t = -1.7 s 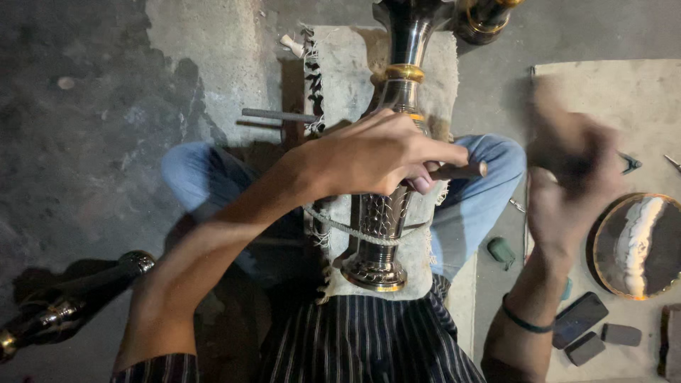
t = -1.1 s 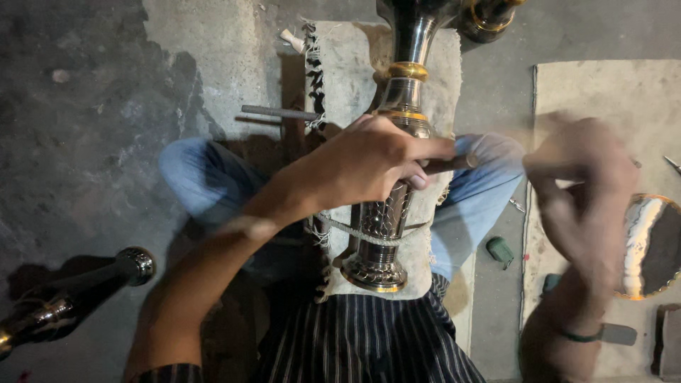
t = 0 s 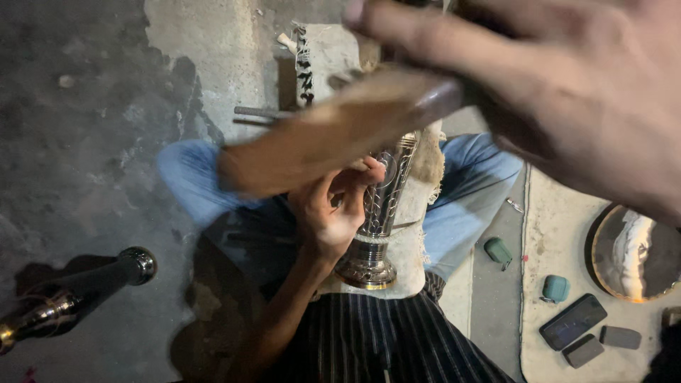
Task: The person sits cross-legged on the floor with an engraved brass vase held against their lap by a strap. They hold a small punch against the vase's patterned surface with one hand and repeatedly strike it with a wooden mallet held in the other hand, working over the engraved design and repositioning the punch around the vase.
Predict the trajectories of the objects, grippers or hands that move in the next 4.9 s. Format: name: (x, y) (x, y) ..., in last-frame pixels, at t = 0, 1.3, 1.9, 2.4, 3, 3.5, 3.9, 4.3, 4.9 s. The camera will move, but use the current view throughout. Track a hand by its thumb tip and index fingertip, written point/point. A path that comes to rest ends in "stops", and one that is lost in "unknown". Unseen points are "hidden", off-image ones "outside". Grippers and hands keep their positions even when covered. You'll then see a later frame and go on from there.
wooden mallet stick: (351, 128) (559, 156) (507, 180) (513, 175) (506, 106) (456, 57) (438, 69) (492, 71) (607, 117)
small metal punch: hidden (425, 168) (457, 179) (454, 175) (408, 146) (366, 154) (372, 160) (388, 154) (429, 154)
left hand: (365, 170)/(366, 164) (410, 170)/(426, 161) (428, 185)/(487, 167) (411, 159)/(477, 156) (396, 159)/(409, 136) (380, 163)/(376, 152) (379, 167)/(376, 146) (393, 166)/(393, 149) (412, 161)/(420, 157)
right hand: (492, 92)/(408, 63) (513, 175)/(569, 127) (464, 184)/(498, 165) (506, 191)/(541, 158) (524, 132)/(517, 92) (553, 75)/(535, 34) (517, 90)/(477, 28) (541, 89)/(491, 56) (519, 163)/(570, 115)

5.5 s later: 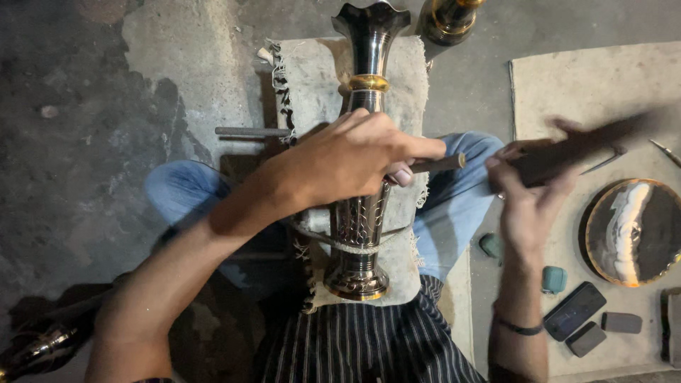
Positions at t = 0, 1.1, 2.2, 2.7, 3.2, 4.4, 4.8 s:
wooden mallet stick: (585, 146) (486, 39) (592, 72) (481, 167) (509, 203) (537, 206) (520, 206)
small metal punch: (432, 165) (358, 157) (352, 123) (438, 174) (454, 192) stops
left hand: (395, 170)/(446, 146) (359, 167)/(365, 161) (360, 128)/(369, 134) (409, 183)/(462, 168) (414, 197)/(464, 189) (415, 194)/(477, 183) (417, 195)/(480, 185)
right hand: (496, 162)/(553, 123) (496, 83)/(499, 17) (512, 123)/(547, 54) (449, 174)/(476, 155) (477, 196)/(518, 179) (476, 204)/(522, 186) (488, 202)/(525, 185)

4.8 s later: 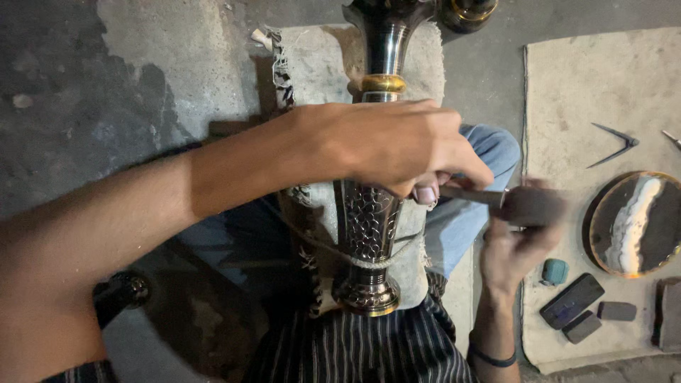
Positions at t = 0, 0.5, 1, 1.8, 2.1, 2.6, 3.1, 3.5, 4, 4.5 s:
wooden mallet stick: (532, 206) (604, 140) (421, 57) (515, 175) (542, 166) (529, 158) (568, 189) (523, 175) (514, 95) (446, 65)
small metal punch: (468, 195) (443, 157) (376, 151) (396, 145) (462, 166) (454, 167) (453, 176) (429, 146) (417, 140) (376, 135)
left hand: (427, 197)/(495, 189) (408, 147)/(451, 142) (381, 156)/(387, 147) (410, 163)/(426, 128) (412, 174)/(477, 154) (422, 161)/(475, 147) (415, 164)/(474, 152) (410, 156)/(433, 134) (391, 138)/(424, 107) (371, 145)/(380, 143)
right hand: (498, 201)/(538, 185) (535, 151)/(631, 90) (483, 46)/(502, 21) (471, 171)/(503, 150) (491, 178)/(520, 159) (510, 181)/(541, 138) (516, 186)/(540, 174) (481, 172)/(508, 156) (546, 104)/(540, 48) (504, 65)/(483, 11)

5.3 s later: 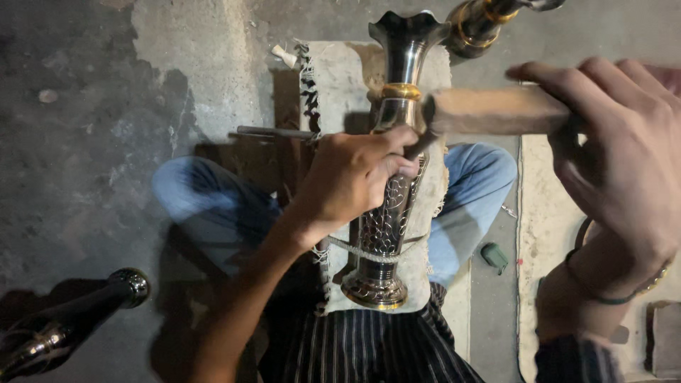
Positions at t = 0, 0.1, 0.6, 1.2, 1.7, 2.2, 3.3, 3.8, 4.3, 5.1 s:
wooden mallet stick: (511, 111) (616, 100) (528, 198) (584, 97) (465, 34) (448, 35) (313, 154) (341, 151) (324, 102) (504, 54)
small metal punch: (418, 146) (424, 151) (433, 165) (411, 149) (339, 118) (342, 169) (353, 185) (349, 192) (343, 185) (366, 180)
left hand: (406, 154)/(415, 134) (408, 160)/(422, 140) (413, 163)/(445, 160) (403, 157)/(420, 135) (354, 134)/(354, 141) (365, 191)/(358, 182) (369, 194)/(367, 194) (374, 203)/(363, 197) (373, 196)/(357, 191) (372, 187)/(373, 188)
right hand: (551, 138)/(536, 73) (533, 148)/(567, 100) (493, 196)/(539, 165) (522, 118)/(607, 49) (456, 77)/(473, 20) (407, 3)/outside (418, 114)/(348, 68) (431, 106)/(393, 81) (436, 86)/(404, 55) (485, 91)/(487, 51)

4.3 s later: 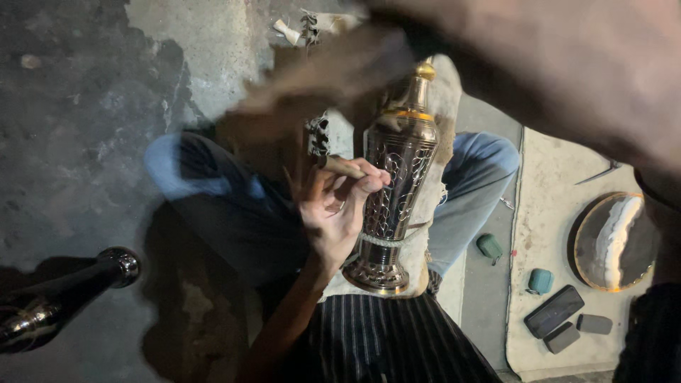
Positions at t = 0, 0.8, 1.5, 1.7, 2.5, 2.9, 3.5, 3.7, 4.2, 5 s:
wooden mallet stick: (330, 80) (525, 34) (466, 125) (618, 116) (569, 229) (515, 168) (429, 119) (464, 113) (627, 127) (529, 233)
small metal punch: (345, 168) (369, 164) (404, 165) (414, 165) (434, 213) (373, 157) (388, 168) (405, 161) (441, 164) (452, 209)
left hand: (376, 181)/(359, 175) (375, 172)/(377, 172) (397, 170)/(417, 151) (404, 177)/(413, 167) (409, 192)/(446, 204) (389, 174)/(385, 170) (392, 169)/(397, 170) (396, 163)/(407, 160) (415, 162)/(444, 150) (409, 190)/(467, 197)
right hand: (448, 67)/(417, 33) (502, 73)/(508, 29) (543, 140)/(520, 85) (535, 140)/(606, 80) (517, 206)/(567, 183) (473, 166)/(482, 161) (535, 121)/(488, 74) (527, 136)/(496, 65) (529, 168)/(587, 86) (490, 217)/(533, 208)

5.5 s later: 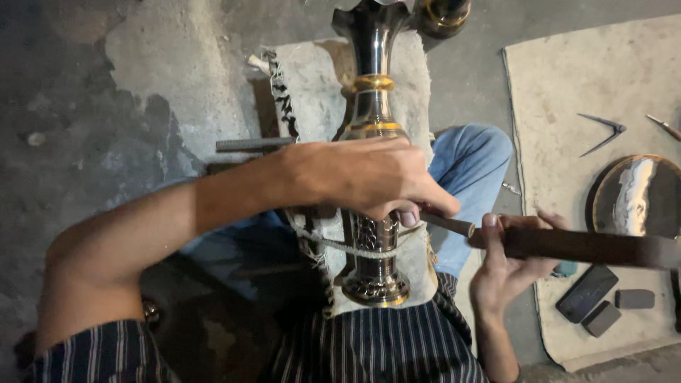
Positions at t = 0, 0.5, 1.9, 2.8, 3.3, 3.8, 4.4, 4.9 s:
wooden mallet stick: (580, 246) (510, 223) (482, 169) (477, 105) (497, 144) (523, 186) (476, 218) (542, 216)
small metal punch: (445, 222) (444, 214) (368, 154) (393, 157) (424, 163) (445, 189) (446, 200) (457, 210)
left hand: (415, 217)/(454, 214) (407, 201)/(457, 207) (391, 179)/(387, 168) (388, 174)/(392, 150) (412, 161)/(433, 146) (401, 184)/(454, 178) (429, 198)/(446, 208) (413, 205)/(468, 201)
right hand: (482, 216)/(538, 205) (468, 218)/(496, 204) (461, 178)/(483, 152) (513, 131)/(490, 66) (515, 178)/(512, 117) (492, 198)/(523, 167) (454, 209)/(492, 181) (494, 192)/(518, 185)

